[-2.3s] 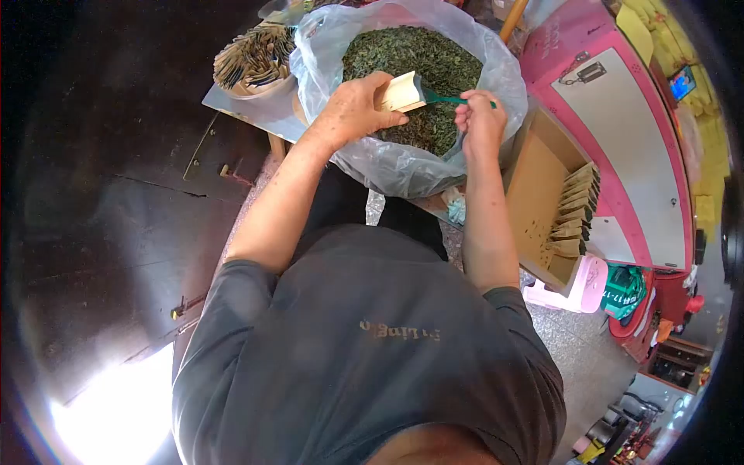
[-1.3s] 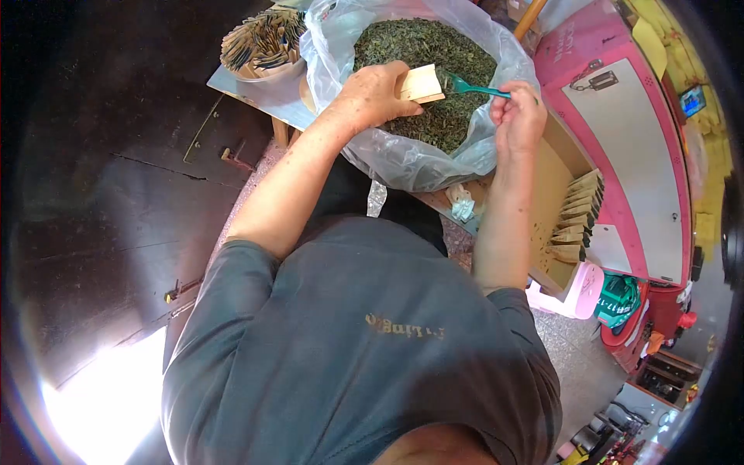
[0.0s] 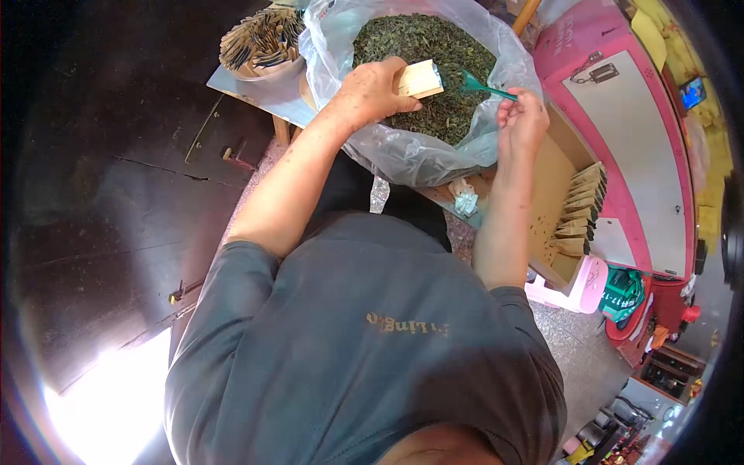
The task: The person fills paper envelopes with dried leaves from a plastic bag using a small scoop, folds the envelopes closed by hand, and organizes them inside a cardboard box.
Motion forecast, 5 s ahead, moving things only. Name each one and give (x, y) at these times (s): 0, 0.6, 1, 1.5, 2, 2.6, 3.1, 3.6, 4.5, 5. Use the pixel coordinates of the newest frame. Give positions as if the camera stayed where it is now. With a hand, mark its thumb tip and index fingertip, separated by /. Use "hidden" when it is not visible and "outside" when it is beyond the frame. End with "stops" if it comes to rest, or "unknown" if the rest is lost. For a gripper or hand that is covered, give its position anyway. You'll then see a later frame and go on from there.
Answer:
green plastic scoop: (484, 87) (450, 83) (489, 81) (470, 88) (482, 85) (488, 83) (459, 94) (489, 88) (458, 97) (493, 90)
right hand: (521, 93)/(509, 89) (477, 82)/(466, 79) (519, 85)/(507, 80) (503, 91)/(493, 88) (521, 90)/(509, 86) (519, 90)/(509, 88) (487, 92)/(478, 91) (527, 94)/(517, 89) (475, 93)/(467, 93) (527, 99)/(518, 93)

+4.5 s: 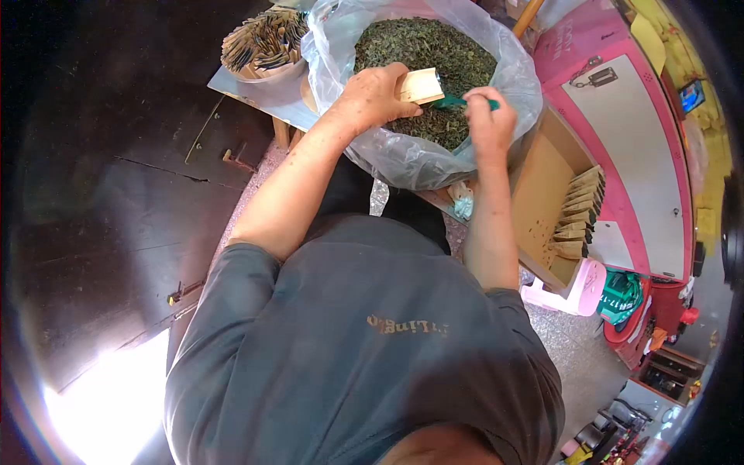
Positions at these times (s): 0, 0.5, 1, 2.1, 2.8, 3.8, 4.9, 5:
green plastic scoop: (458, 101) (493, 94) (472, 90) hidden hidden hidden hidden hidden
tan paper envelope: (417, 87) (417, 88) (417, 87) (437, 89) stops
left hand: (418, 115)/(405, 79) (417, 113)/(404, 78) (417, 111)/(406, 76) (437, 111)/(432, 70) (441, 119)/(441, 73) (453, 108)/(445, 80) (452, 105)/(440, 94) (453, 103)/(440, 93)
right hand: (476, 97)/(468, 97) (527, 103)/(518, 97) (502, 94)/(497, 92) (450, 111)/(453, 82) (451, 99)/(456, 95) (446, 97)/(456, 96) (449, 95)/(451, 89) (450, 95)/(454, 87)

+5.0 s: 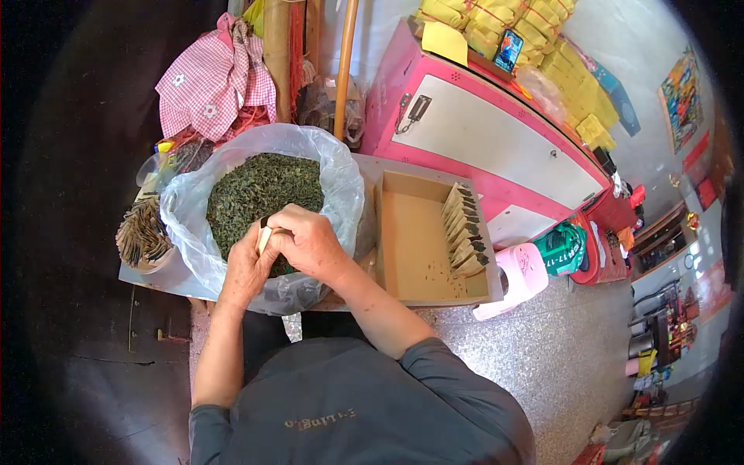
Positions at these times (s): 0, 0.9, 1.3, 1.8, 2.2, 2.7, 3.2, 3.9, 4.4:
tan paper envelope: (264, 238) (266, 237) (303, 204) (312, 219) (373, 223) (479, 284) (471, 279) stops
left hand: (282, 240)/(274, 233) (281, 241)/(271, 228) (283, 253)/(274, 224) (269, 236)/(284, 226) (351, 397)/(291, 346) (418, 408)/(461, 380) (423, 404)/(466, 361) (439, 390)/(480, 340) (501, 385)/(489, 381)
right hand: (276, 236)/(275, 229) (280, 232)/(278, 227) (321, 206)/(314, 200) (336, 212)/(324, 207) (397, 228)/(396, 224) (496, 282)/(497, 279) (483, 276)/(484, 274) (481, 280)/(486, 273) (479, 281)/(494, 266)

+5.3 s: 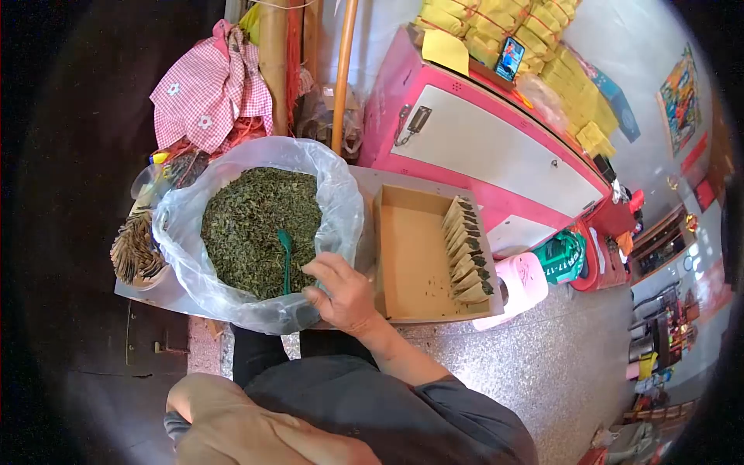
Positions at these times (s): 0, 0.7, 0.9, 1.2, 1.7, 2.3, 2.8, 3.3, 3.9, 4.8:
tan paper envelope: hidden hidden hidden hidden hidden hidden hidden (165, 283) (308, 268) (296, 264)
left hand: outside outside (266, 407)/(264, 386) (162, 304)/(158, 301) (153, 283)/(153, 278) (148, 272)/(149, 276) (145, 278)/(145, 280) (165, 281)/(163, 280) (306, 273)/(301, 258) (303, 279)/(307, 277)
right hand: (306, 288)/(307, 269) (305, 285)/(299, 272) (297, 290)/(295, 275) (296, 290)/(294, 278) (306, 293)/(300, 284) (305, 292)/(302, 283) (308, 293)/(305, 284) (306, 275)/(300, 260) (313, 267)/(316, 263) (316, 266)/(312, 241)

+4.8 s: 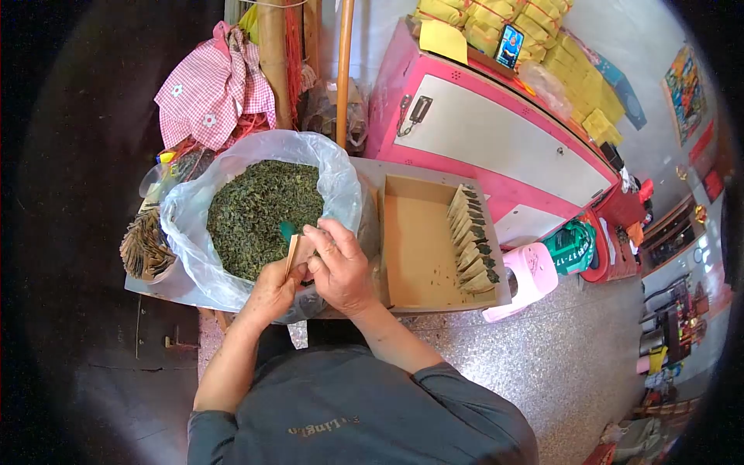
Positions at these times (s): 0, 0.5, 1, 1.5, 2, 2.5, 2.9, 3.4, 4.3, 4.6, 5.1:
tan paper envelope: (296, 252) (295, 255) (302, 258) (304, 266) (299, 262) (300, 263) (290, 257) (285, 250) (286, 249) (283, 253) (287, 259)
left hand: (304, 267)/(309, 265) (296, 265)/(305, 245) (296, 270)/(301, 245) (299, 276)/(298, 252) (301, 284)/(294, 249) (300, 282)/(297, 247) (296, 279)/(287, 243) (286, 277)/(274, 237) (288, 276)/(275, 241) (289, 276)/(277, 243) (289, 276)/(281, 242)
right hand: (316, 253)/(311, 228) (322, 252)/(315, 234) (318, 260)/(318, 244) (309, 298)/(297, 275) (304, 291)/(296, 267) (308, 292)/(300, 273) (308, 277)/(298, 256) (316, 259)/(308, 233) (311, 263)/(306, 246) (306, 272)/(299, 258) (298, 285)/(294, 272)

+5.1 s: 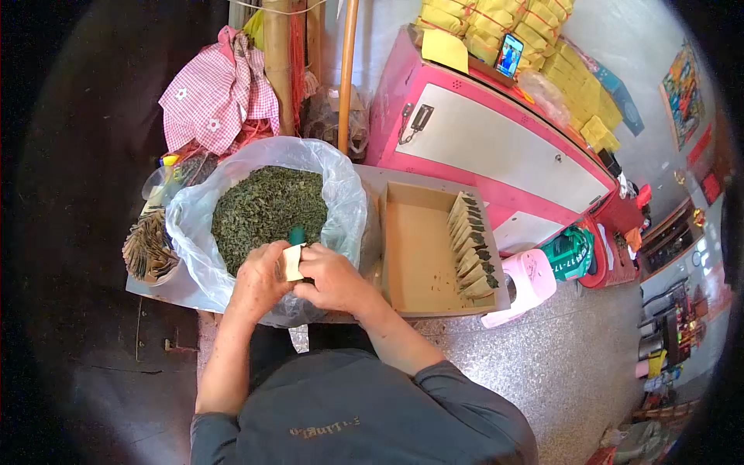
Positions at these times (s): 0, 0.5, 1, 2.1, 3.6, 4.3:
tan paper envelope: (292, 263) (285, 257) (270, 248) (268, 248) (276, 236) (268, 240)
left hand: (293, 280)/(286, 247) (287, 272)/(280, 241) (281, 270)/(264, 236) (279, 270)/(262, 239) (279, 259)/(260, 239) (279, 258)/(259, 237)
right hand: (302, 289)/(299, 276) (293, 284)/(293, 271) (318, 256)/(303, 245) (302, 252)/(298, 239) (343, 200)/(334, 204) (287, 229)/(287, 230)

